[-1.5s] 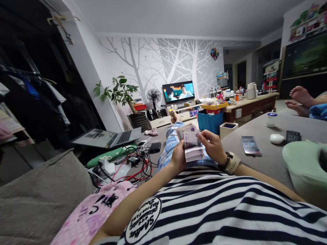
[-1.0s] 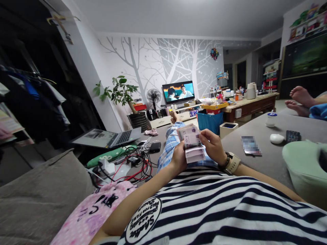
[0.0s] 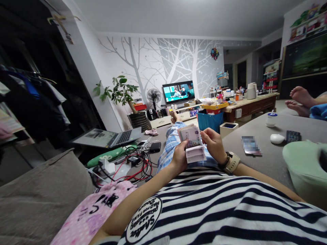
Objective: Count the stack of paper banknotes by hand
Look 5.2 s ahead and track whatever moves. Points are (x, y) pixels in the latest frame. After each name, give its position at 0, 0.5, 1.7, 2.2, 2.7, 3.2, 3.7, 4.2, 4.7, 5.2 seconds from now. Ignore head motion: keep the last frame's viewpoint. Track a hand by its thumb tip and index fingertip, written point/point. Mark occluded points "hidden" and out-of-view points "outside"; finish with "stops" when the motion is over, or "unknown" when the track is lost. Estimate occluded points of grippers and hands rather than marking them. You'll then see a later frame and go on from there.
right hand: (202, 133)/(203, 139) (200, 134)/(203, 140) (201, 136)/(201, 141) (198, 135)/(202, 141) (196, 139)/(201, 141) (198, 135)/(203, 141) (200, 137)/(201, 141) (201, 132)/(204, 141) stops

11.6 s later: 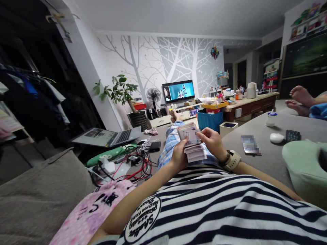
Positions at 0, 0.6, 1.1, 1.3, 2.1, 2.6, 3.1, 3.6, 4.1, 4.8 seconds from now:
right hand: (197, 134)/(201, 139) (198, 134)/(203, 139) (198, 136)/(201, 140) (198, 136)/(201, 140) (197, 135)/(201, 140) (196, 141)/(196, 143) (196, 141)/(199, 147) (197, 138)/(198, 145) (196, 135)/(201, 138) (199, 133)/(202, 141)

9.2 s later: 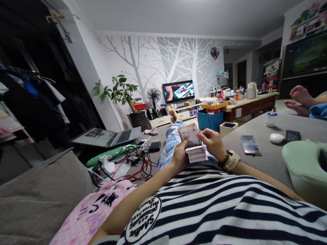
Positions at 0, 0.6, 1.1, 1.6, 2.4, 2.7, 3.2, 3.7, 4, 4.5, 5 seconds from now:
right hand: (198, 134)/(202, 140) (197, 135)/(201, 139) (198, 137)/(203, 141) (196, 139)/(199, 141) (198, 138)/(200, 145) (198, 138)/(201, 146) (199, 139)/(199, 147) (198, 134)/(201, 139) (198, 134)/(201, 140) (198, 137)/(201, 142) (196, 139)/(199, 141)

